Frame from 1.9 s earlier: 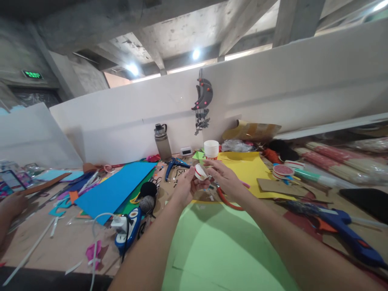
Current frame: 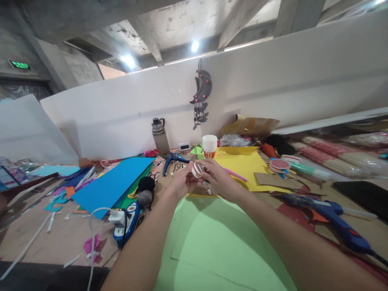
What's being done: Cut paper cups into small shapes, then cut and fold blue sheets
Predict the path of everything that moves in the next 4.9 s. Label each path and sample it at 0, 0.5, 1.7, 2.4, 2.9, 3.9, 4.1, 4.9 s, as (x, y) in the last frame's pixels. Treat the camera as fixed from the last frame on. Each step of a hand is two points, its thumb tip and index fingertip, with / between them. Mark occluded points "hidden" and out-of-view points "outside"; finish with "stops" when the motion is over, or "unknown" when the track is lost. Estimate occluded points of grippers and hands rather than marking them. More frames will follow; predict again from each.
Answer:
left hand: (192, 162)/(200, 167) (195, 168)/(195, 158) (197, 168)/(198, 157) (195, 165)/(201, 165) (203, 172)/(204, 165) (198, 167)/(204, 164) (193, 163)/(203, 164) (195, 165)/(201, 166)
right hand: (201, 172)/(193, 162) (202, 172)/(196, 156) (200, 173)/(196, 159) (204, 167)/(202, 166) (204, 167)/(205, 166) (206, 163)/(203, 165) (204, 164)/(201, 164) (199, 176)/(196, 163)

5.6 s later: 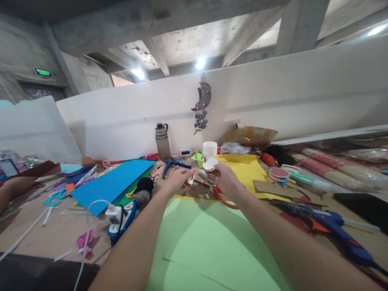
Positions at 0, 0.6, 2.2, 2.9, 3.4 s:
white paper cup bottom: hidden (194, 198) (195, 200) (182, 164) (188, 180)
white paper cup bottom: (210, 164) (203, 168) (209, 168) (200, 180) hidden
left hand: (195, 169)/(194, 178) (200, 187)/(194, 190) (199, 208)/(203, 192) (180, 159)/(182, 162) (187, 181)/(191, 174)
right hand: (212, 167)/(208, 163) (203, 171)/(201, 168) (208, 162)/(208, 165) (197, 182)/(199, 182) (189, 202)/(193, 204)

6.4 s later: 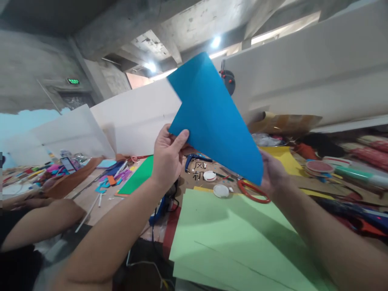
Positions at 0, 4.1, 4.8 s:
blue sheet: (215, 121) (218, 165) (231, 152)
left hand: (190, 129)/(182, 128) (180, 149)/(196, 155) (203, 160)/(200, 157)
right hand: (251, 149)/(239, 144) (244, 154)/(241, 146) (267, 147)/(262, 132)

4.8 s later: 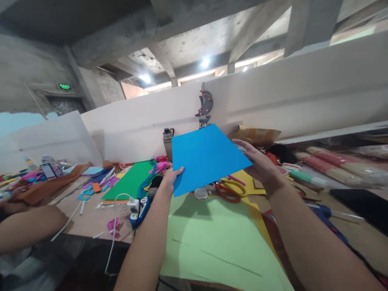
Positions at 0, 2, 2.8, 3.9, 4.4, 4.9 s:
blue sheet: (206, 158) (207, 154) (204, 155) (192, 161) stops
left hand: (186, 166)/(185, 163) (98, 169)/(98, 169) (180, 162)/(178, 164) (168, 157)/(163, 164) (172, 158)/(169, 164) (168, 159)/(169, 164)
right hand: (234, 154)/(231, 142) (220, 160)/(223, 158) (221, 162)/(225, 158) (210, 161)/(212, 166) (221, 156)/(224, 160) (216, 160)/(219, 163)

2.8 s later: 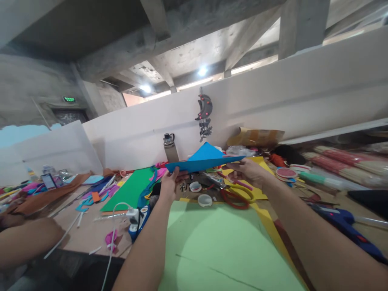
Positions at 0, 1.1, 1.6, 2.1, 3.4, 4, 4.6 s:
blue sheet: (205, 159) (193, 166) (198, 165) (195, 165) (196, 166) (201, 156) (211, 155)
left hand: (180, 167)/(179, 170) (167, 163)/(163, 171) (171, 164)/(169, 171) (167, 165)/(169, 170) (172, 168)/(170, 166) (171, 165)/(168, 168) (181, 173)/(181, 171)
right hand: (224, 166)/(227, 161) (212, 165)/(215, 171) (223, 160)/(227, 164) (219, 164)/(222, 168) (228, 163)/(227, 166) unknown

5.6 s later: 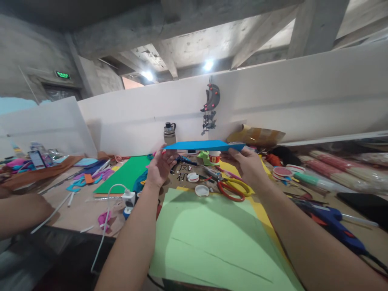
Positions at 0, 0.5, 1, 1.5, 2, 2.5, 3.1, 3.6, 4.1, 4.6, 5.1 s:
blue sheet: (203, 145) (200, 149) (200, 152) (195, 152) (197, 154) (193, 158) (192, 156) (192, 155) (203, 147) stops
left hand: (163, 151)/(167, 146) (175, 153)/(170, 156) (178, 156)/(177, 159) (203, 160)/(200, 157) (204, 165)/(205, 163) (196, 161)/(197, 160) (206, 166)/(204, 161) (202, 164)/(203, 162) (184, 153)/(171, 144) (181, 154)/(178, 156) (181, 155)/(177, 157)
right hand: (227, 149)/(227, 150) (221, 155)/(224, 152) (217, 157)/(219, 159) (212, 159)/(217, 164) (208, 163)/(212, 167) (205, 167)/(208, 168) (207, 164)/(210, 167) (207, 164)/(211, 168) (223, 153)/(228, 157) stops

